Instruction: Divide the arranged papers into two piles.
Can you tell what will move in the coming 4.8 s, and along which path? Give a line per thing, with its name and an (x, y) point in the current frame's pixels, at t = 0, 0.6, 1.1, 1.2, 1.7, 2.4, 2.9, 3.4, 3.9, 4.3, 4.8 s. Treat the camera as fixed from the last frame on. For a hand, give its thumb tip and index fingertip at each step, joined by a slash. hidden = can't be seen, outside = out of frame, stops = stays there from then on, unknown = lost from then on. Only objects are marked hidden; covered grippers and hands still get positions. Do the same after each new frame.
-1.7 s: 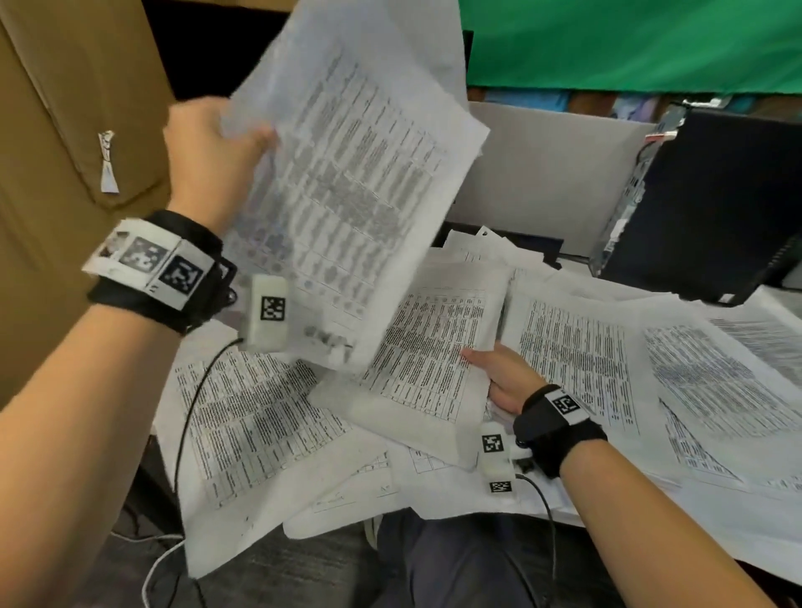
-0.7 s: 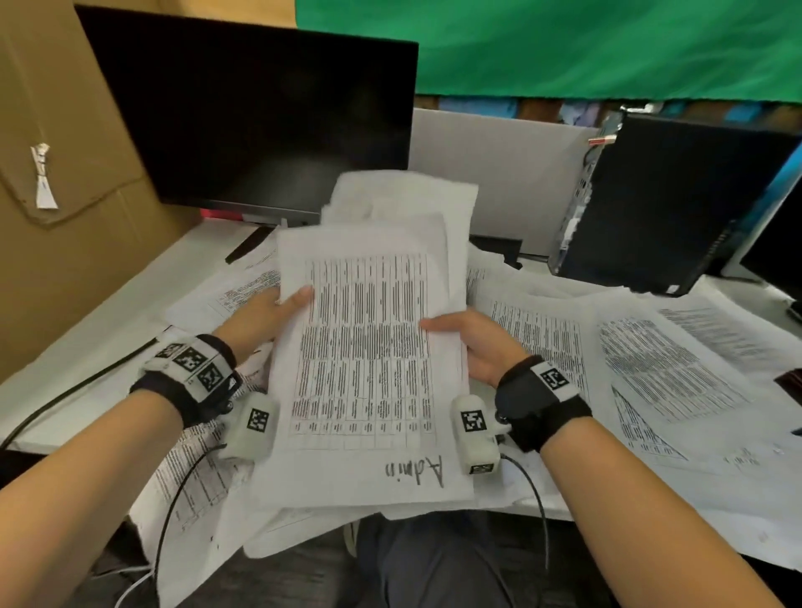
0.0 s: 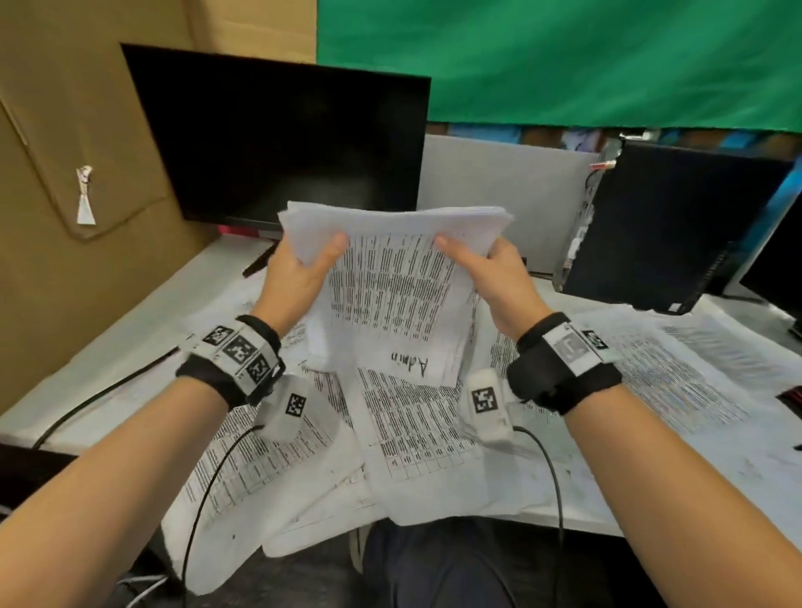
thick stack of printed papers: (388, 288) (381, 258) (378, 347) (376, 347) (377, 349) (378, 349) (442, 372) (392, 356) (385, 353) (387, 355) (404, 264)
printed sheets marked Admin: (388, 288) (381, 258) (378, 347) (376, 347) (377, 349) (378, 349) (446, 390) hidden hidden hidden hidden
printed table sheet: (251, 451) (251, 451) (251, 451) (251, 451) (251, 451) (264, 311) (368, 332) (392, 356) (385, 353) (386, 354) hidden
printed sheets marked ADMIN in capitals: (276, 308) (276, 308) (276, 308) (276, 308) (276, 308) (276, 308) (276, 308) (276, 308) (280, 293) (310, 179) (409, 249)
left hand: (347, 226)/(337, 216) (342, 296)/(332, 301) (323, 329)/(311, 364) (325, 336)/(318, 368) (146, 364)/(125, 378) (279, 280)/(277, 214) (318, 313)/(323, 303) (338, 335)/(325, 328) (270, 309)/(259, 318) (275, 172)/(278, 182) (330, 298)/(317, 267)
right hand: (441, 233)/(442, 225) (412, 307)/(422, 311) (411, 364)/(410, 365) (402, 369)/(403, 373) (405, 373)/(428, 381) (424, 376)/(427, 372) (451, 363)/(451, 362) (419, 378)/(422, 372) (431, 367)/(434, 370) (433, 366)/(434, 367) (428, 283)/(427, 278)

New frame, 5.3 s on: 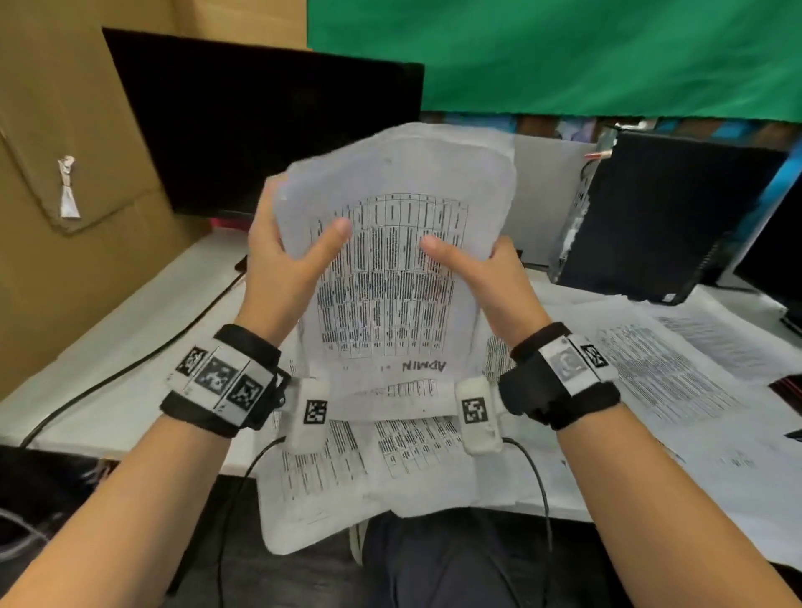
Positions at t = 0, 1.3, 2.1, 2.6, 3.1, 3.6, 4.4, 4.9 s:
thick stack of printed papers: (391, 270) (372, 339) (391, 329) (395, 359) (381, 344) (384, 199) (391, 263) (367, 343)
printed sheets marked ADMIN in capitals: (391, 270) (372, 342) (391, 330) hidden hidden hidden hidden hidden
printed table sheets: (320, 483) (320, 483) (301, 335) (392, 300) (391, 339) (401, 208) (400, 267) (372, 350)
left hand: (341, 216)/(316, 177) (331, 337)/(309, 339) (263, 337)/(267, 329) (328, 279)/(317, 268) (336, 320)/(316, 328) (322, 184)/(319, 161) (368, 334)/(360, 328) (318, 343)/(318, 361)
right hand: (425, 240)/(430, 219) (413, 351)/(421, 358) (438, 364)/(432, 355) (436, 360)/(424, 358) (419, 363)/(433, 346) (434, 262)/(439, 244) (411, 327)/(432, 318) (410, 366)/(412, 366)

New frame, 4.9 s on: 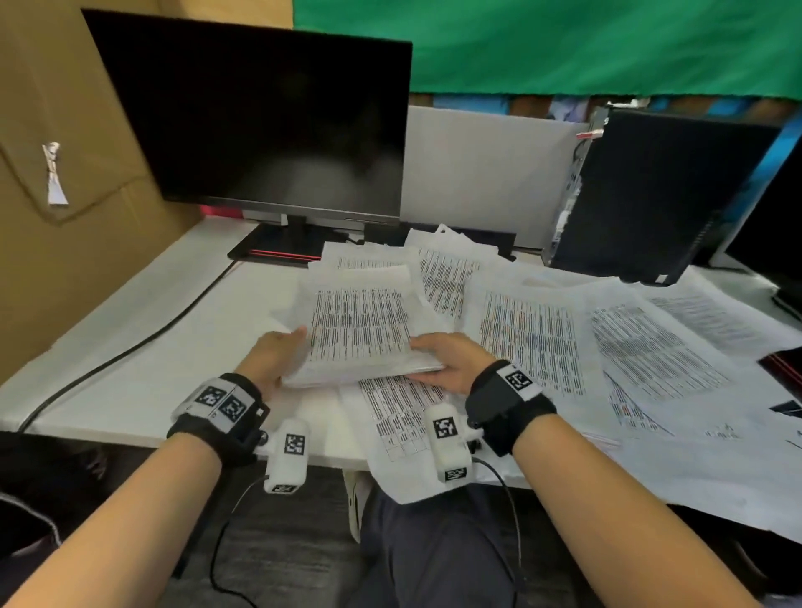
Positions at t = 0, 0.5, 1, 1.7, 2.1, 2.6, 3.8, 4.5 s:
thick stack of printed papers: (360, 326) (395, 262) (534, 343) (492, 392) stops
printed table sheets: (360, 326) (395, 262) (534, 331) hidden hidden hidden hidden hidden
printed table sheet: (407, 420) (407, 420) (425, 384) (559, 215) (518, 292) (503, 296) hidden hidden
bundle of printed sheets: (363, 257) (363, 257) (363, 257) (373, 282) (376, 291) (393, 255) (445, 277) (396, 240)
left hand: (311, 326)/(312, 345) (345, 288)/(360, 294) (370, 344)/(322, 344) (457, 175)/(468, 153) (352, 301)/(317, 301) (347, 203)/(343, 200) (401, 286)/(398, 294) (372, 175)/(359, 156)
right hand: (402, 347)/(404, 347) (435, 317)/(432, 307) (583, 365)/(584, 374) (482, 299)/(479, 291) (519, 337)/(526, 343) (516, 347)/(514, 340) (493, 329)/(481, 311) (428, 222)/(435, 201)

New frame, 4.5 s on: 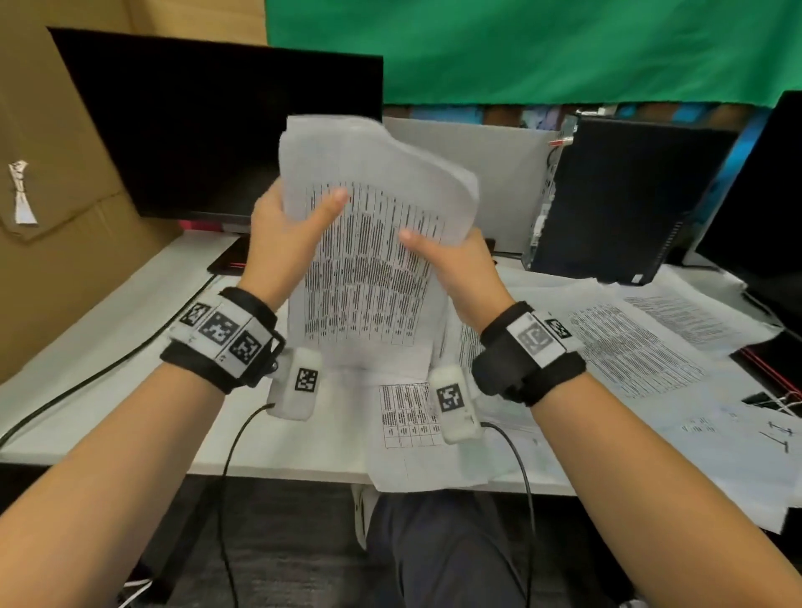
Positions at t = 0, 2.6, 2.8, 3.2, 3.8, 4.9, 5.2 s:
thick stack of printed papers: (473, 397) (473, 397) (473, 397) (473, 397) (473, 397) (536, 347) (524, 345)
bundle of printed sheets: (370, 251) (528, 281) (524, 321) (632, 160) (668, 190) (541, 341) (520, 343)
printed table sheet: hidden hidden (372, 308) (372, 308) (372, 308) (372, 308) (311, 277)
left hand: (342, 188)/(329, 169) (441, 261)/(446, 243) (436, 307)/(436, 305) (507, 194)/(489, 165) (575, 144)/(567, 115) (479, 336)/(457, 343) (355, 296)/(314, 292)
right hand: (401, 232)/(407, 211) (561, 289)/(549, 280) (544, 322)/(532, 319) (609, 221)/(607, 200) (653, 148)/(665, 127) (522, 356)/(574, 318) (492, 372)/(515, 341)

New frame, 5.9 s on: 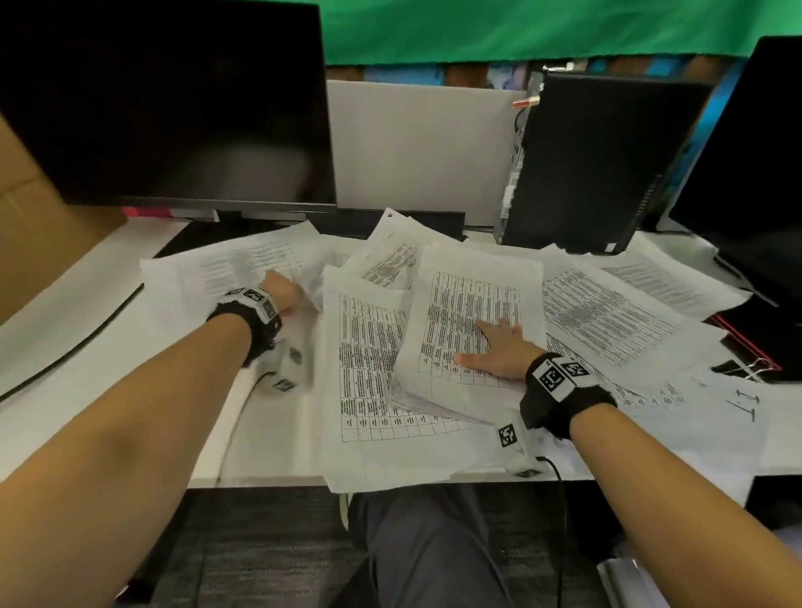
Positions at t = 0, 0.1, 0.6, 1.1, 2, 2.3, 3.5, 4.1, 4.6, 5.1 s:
printed table sheet: (232, 270) (239, 281) (214, 319) stops
loose bunch of printed sheets: (372, 370) (372, 370) (380, 314) (360, 153) (406, 286) (417, 306) (438, 351) (447, 334) (431, 288) (458, 335)
printed table sheet: hidden hidden hidden hidden hidden hidden hidden (628, 306) (612, 229) (535, 279)
left hand: (305, 294)/(291, 290) (304, 271)/(301, 283) (337, 279)/(343, 269) (279, 74)/(265, 86) (343, 333)/(348, 335) (335, 336)/(330, 329) (361, 334)/(370, 336) (385, 330)/(379, 329) (351, 303)/(360, 299) (380, 350)/(392, 340)
right hand: (453, 360)/(478, 320) (453, 360)/(478, 320) (453, 360)/(478, 320) (404, 270)/(421, 247) (524, 299)/(526, 304) (555, 314)/(568, 315) (594, 284)/(593, 284) (549, 310)/(554, 321) (636, 248)/(631, 261) (612, 293)/(608, 290)

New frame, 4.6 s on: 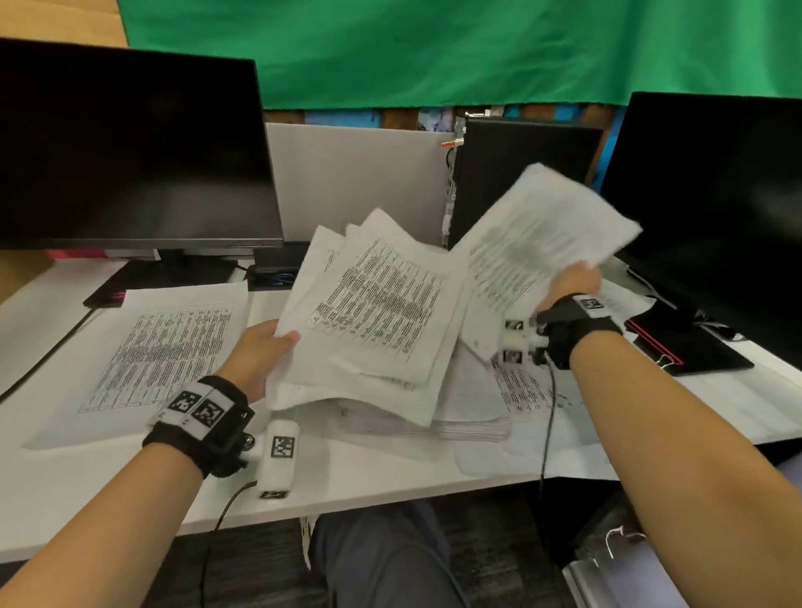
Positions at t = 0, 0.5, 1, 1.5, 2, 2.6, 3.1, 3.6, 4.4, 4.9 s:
printed table sheet: (157, 360) (157, 360) (160, 356) (186, 353) (323, 245) (398, 348) (367, 322) (340, 306) hidden hidden
loose bunch of printed sheets: (373, 313) (403, 355) (398, 360) (405, 362) (405, 370) (414, 355) (374, 326) (348, 313) (373, 336) (364, 301)
printed table sheet: (533, 251) (472, 299) (401, 354) (409, 357) (405, 364) hidden hidden hidden hidden hidden
left hand: (298, 334)/(307, 328) (330, 377)/(342, 366) (237, 324)/(235, 329) (152, 383)/(117, 382) (275, 258)/(276, 244) (353, 364)/(342, 350) (321, 361)/(325, 361) (310, 361)/(313, 349) (305, 355)/(315, 359) (308, 323)/(311, 306)
right hand: (554, 266)/(552, 278) (539, 307)/(534, 305) (453, 340)/(474, 336) (446, 366)/(477, 332) (442, 358)/(471, 342) (485, 346)/(481, 345) (475, 346)/(493, 343) (493, 313)/(501, 320) (450, 350)/(440, 344) (442, 315)/(452, 320)

